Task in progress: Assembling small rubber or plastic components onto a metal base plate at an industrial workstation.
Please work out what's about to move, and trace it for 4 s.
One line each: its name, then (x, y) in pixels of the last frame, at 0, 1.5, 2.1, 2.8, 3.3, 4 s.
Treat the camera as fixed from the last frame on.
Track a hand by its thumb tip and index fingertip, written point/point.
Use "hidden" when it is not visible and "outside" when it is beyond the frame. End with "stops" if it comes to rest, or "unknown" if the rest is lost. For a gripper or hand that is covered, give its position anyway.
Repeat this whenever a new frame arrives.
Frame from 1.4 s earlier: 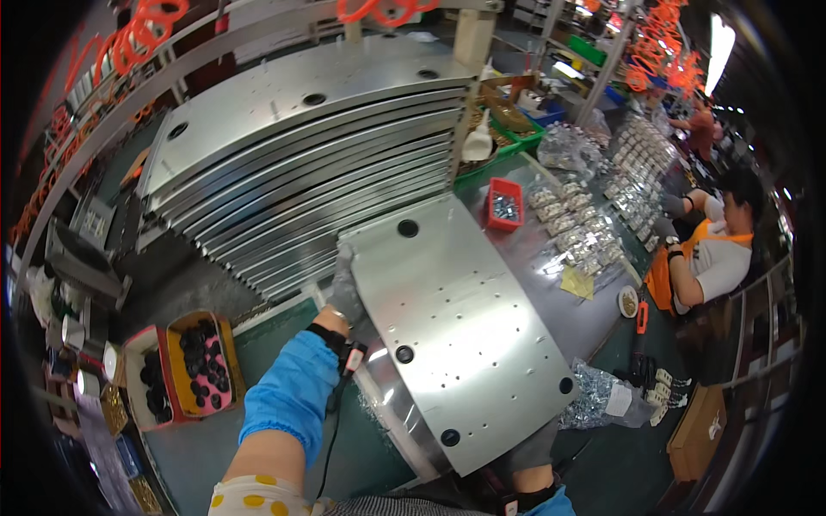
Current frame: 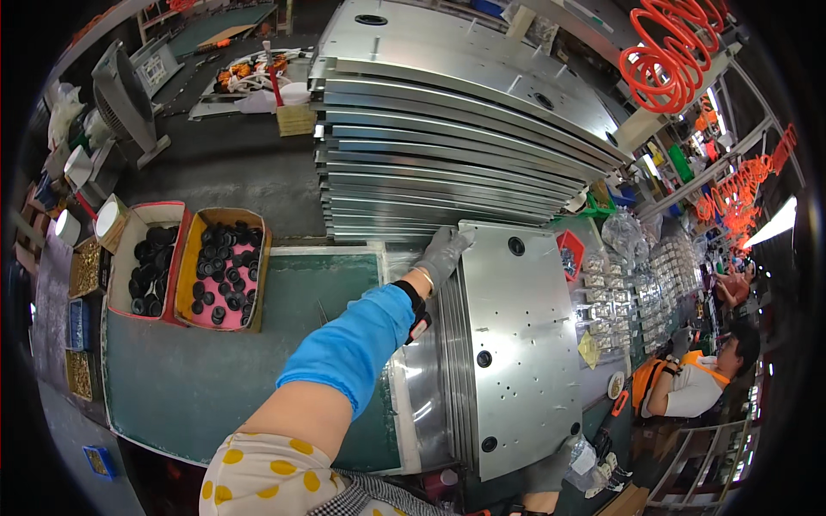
orange and black electric screwdriver: hidden outside outside (485, 488) (497, 499) hidden
left hand: (471, 232)/(460, 232) (491, 397)/(503, 399) (345, 391)/(365, 413) (211, 402)/(226, 403) (202, 449)/(209, 441) outside
right hand: (580, 435)/(558, 417) (568, 384)/(555, 380) (508, 492)/(514, 492) (504, 463)/(509, 458) (413, 454)/(415, 436) (245, 290)/(241, 268)

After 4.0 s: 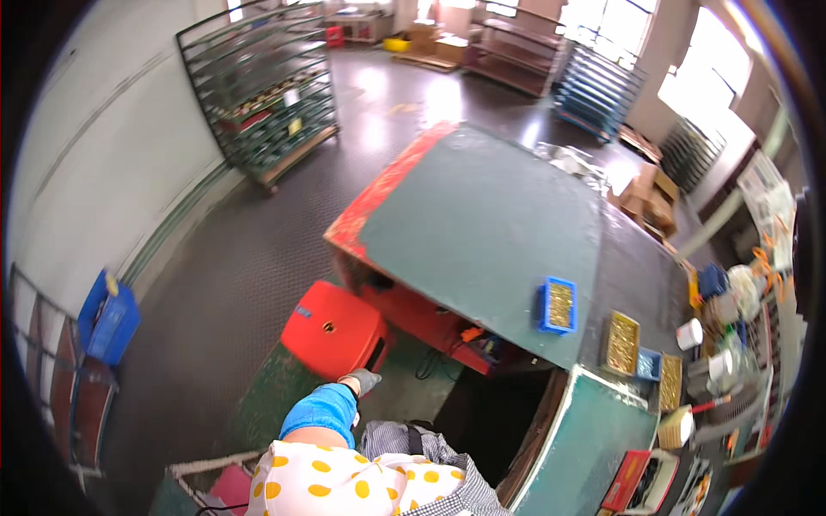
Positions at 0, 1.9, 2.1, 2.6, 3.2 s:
left hand: (378, 378)/(370, 383) (178, 314)/(178, 321) (196, 272)/(197, 281) (284, 161)/(284, 166) (331, 111)/(331, 117)
right hand: outside (284, 253)/(293, 254) (304, 224)/(312, 227) (348, 233)/(350, 239) (386, 112)/(390, 117)

